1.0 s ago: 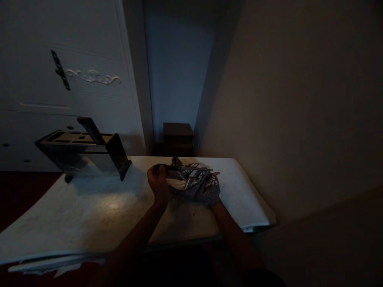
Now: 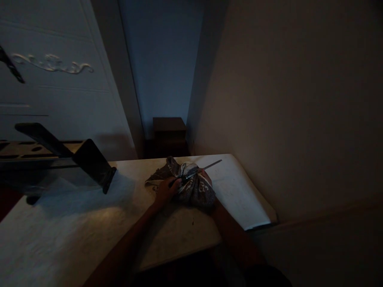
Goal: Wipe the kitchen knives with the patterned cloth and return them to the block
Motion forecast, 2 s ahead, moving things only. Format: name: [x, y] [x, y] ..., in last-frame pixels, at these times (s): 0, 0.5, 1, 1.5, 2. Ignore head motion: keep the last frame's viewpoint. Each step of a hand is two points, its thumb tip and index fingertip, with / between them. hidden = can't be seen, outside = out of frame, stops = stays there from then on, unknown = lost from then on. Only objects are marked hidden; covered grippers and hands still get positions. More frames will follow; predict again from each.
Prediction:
right hand: [198, 170]/[187, 172] [202, 177]/[191, 173] [191, 179]/[189, 174] stops

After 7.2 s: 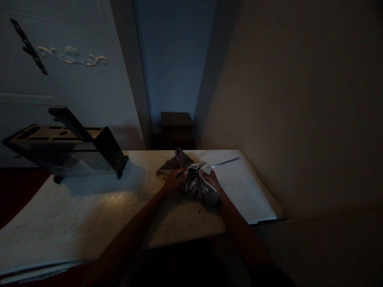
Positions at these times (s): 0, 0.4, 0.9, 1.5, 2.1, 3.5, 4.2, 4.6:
black-handled knife with long thin blade: [209, 167] [207, 168] [206, 171] [207, 172] [207, 168] [204, 165] [204, 166] [202, 163]

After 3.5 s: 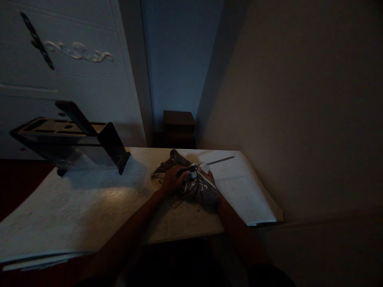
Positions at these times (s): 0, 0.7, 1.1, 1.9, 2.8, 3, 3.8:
black-handled knife with long thin blade: [205, 164] [205, 165] [203, 162] [203, 158] [210, 161] [209, 162] [212, 160]
patterned cloth: [193, 180] [193, 181] [192, 181] [187, 173] [192, 180] [191, 179] hidden
left hand: [188, 172]/[187, 170] [189, 173]/[188, 171] [188, 170]/[188, 170] [193, 180]/[194, 168] [186, 175]/[184, 163] [189, 179]/[188, 167] [194, 179]/[195, 169]
right hand: [198, 167]/[196, 168] [198, 166]/[199, 169] [195, 170]/[198, 168] [191, 174]/[192, 170] [201, 165]/[203, 167] [200, 167]/[201, 168] unknown

